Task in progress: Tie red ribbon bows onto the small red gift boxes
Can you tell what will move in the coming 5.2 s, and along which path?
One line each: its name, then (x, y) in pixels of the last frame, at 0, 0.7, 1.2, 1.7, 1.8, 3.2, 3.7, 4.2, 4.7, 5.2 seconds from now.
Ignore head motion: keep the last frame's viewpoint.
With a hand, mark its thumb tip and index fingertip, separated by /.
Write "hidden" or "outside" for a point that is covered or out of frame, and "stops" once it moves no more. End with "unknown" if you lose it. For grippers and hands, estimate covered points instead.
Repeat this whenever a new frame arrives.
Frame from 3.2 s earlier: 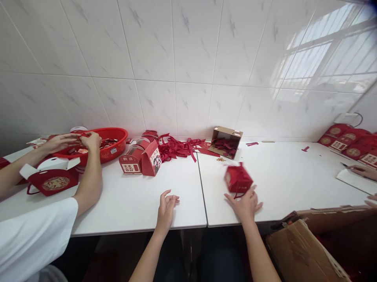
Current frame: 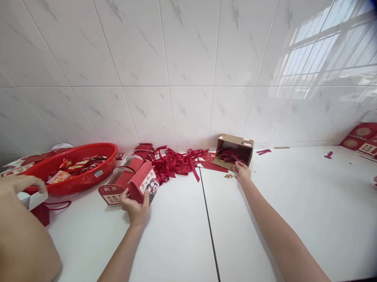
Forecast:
short red handle strap: hidden (229, 160) (183, 254) outside outside outside outside outside outside outside
right hand: (237, 161)/(236, 161) (236, 163)/(236, 164) (215, 263)/(213, 261) outside outside outside outside outside outside outside

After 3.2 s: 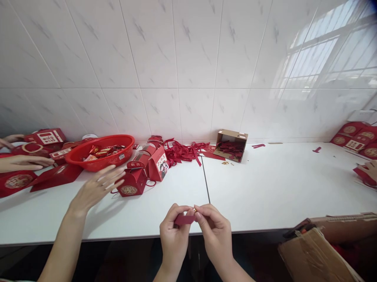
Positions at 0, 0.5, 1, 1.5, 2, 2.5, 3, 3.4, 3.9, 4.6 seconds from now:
triangular red gift box with couple picture: (158, 164) (158, 164) (158, 164) (158, 164) (158, 164) (158, 164) (158, 164) (157, 164) (198, 204) (200, 217)
short red handle strap: (184, 219) (168, 212) (158, 204) (168, 214) (164, 230) (169, 232) (171, 242) (186, 236) (188, 231) (191, 225)
small gold fastener: (195, 210) (193, 212) (195, 215) (190, 224) (191, 223) (194, 223) (197, 216) (208, 215) hidden hidden
left hand: (193, 211)/(192, 214) (189, 210)/(185, 211) (172, 204)/(179, 202) (165, 208)/(182, 194) (175, 229)/(187, 204) (183, 234)/(197, 211) (193, 233)/(194, 206) (160, 163)/(143, 155) (187, 198)/(181, 180) (193, 206)/(194, 212)
right hand: (197, 214)/(192, 211) (194, 216)/(189, 211) (196, 219)/(194, 217) (192, 232)/(191, 229) (193, 230)/(193, 228) (195, 226)/(197, 224) (199, 221)/(199, 220) (209, 218)/(209, 215) (209, 209)/(208, 209) (207, 210)/(204, 208)

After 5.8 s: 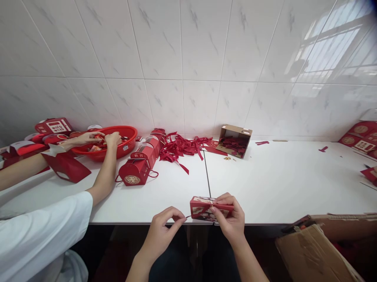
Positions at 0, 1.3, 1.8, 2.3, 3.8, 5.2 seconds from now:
triangular red gift box with couple picture: (209, 209) (207, 231) (208, 230) (208, 232) (197, 230) (278, 144)
short red handle strap: (188, 217) (191, 258) (193, 249) (195, 264) (191, 251) (282, 132)
left hand: (183, 217)/(183, 220) (186, 236)/(195, 231) (192, 234)/(199, 226) (192, 245)/(201, 242) (190, 234)/(188, 227) (171, 202)/(166, 192)
right hand: (213, 206)/(218, 204) (203, 237)/(208, 235) (204, 234)/(208, 233) (205, 240)/(210, 244) (201, 239)/(201, 237) (251, 190)/(263, 184)

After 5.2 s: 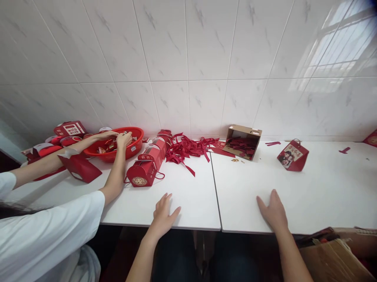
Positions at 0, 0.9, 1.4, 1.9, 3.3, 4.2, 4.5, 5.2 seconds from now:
hexagonal red gift box with gold emblem: (141, 174) (141, 174) (141, 174) (155, 181) (200, 219) (197, 216) (198, 218) (196, 220)
long red ribbon: hidden (195, 212) (212, 215) hidden (231, 246) (231, 212) (237, 238) (202, 241)
left hand: (178, 205)/(173, 194) (199, 279)/(201, 273) (137, 207)/(136, 204) (157, 182)/(147, 171) (201, 209)/(206, 205) (190, 217)/(194, 194) (188, 207)/(189, 191) (189, 209)/(187, 192)
right hand: (261, 194)/(275, 188) (209, 219)/(205, 220) (255, 211)/(252, 206) unknown

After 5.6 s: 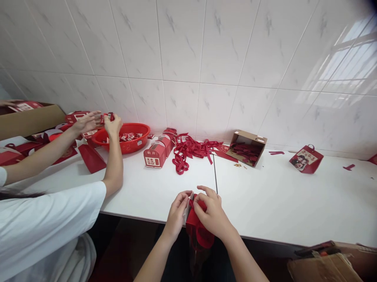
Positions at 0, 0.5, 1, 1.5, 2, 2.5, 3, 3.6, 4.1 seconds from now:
long red ribbon: (201, 233) (179, 204) (203, 206) (204, 206) (203, 205) (203, 203) (202, 207) (208, 205) (208, 205)
left hand: (189, 195)/(192, 197) (160, 200)/(160, 199) (192, 201)/(183, 209) (188, 194)/(182, 203) (189, 195)/(183, 203) (189, 195)/(182, 204) (187, 200)/(183, 203) (185, 224)/(186, 230) (177, 212)/(178, 203)
right hand: (196, 201)/(193, 204) (224, 210)/(221, 202) (225, 210)/(222, 207) (225, 210)/(223, 211) (225, 202)/(224, 204) (222, 200)/(227, 215) (225, 203)/(234, 219) (226, 220)/(224, 232) (230, 215)/(228, 206)

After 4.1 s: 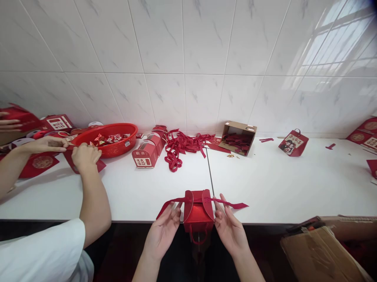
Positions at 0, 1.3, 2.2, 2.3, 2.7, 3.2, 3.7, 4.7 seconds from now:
long red ribbon: (203, 200) (203, 200) (201, 202) (199, 202) (207, 202) (208, 200) (207, 203) (210, 195)
left hand: (172, 212)/(173, 202) (165, 208)/(167, 199) (163, 204)/(160, 200) (157, 197)/(155, 194) (166, 178)/(165, 177) (170, 175)/(171, 175) (181, 168)/(177, 162) (184, 161)/(180, 157)
right hand: (225, 208)/(223, 198) (231, 206)/(235, 203) (236, 201)/(235, 200) (239, 199)/(239, 197) (245, 183)/(241, 183) (243, 176)/(241, 171) (229, 160)/(225, 160) (226, 152)/(223, 155)

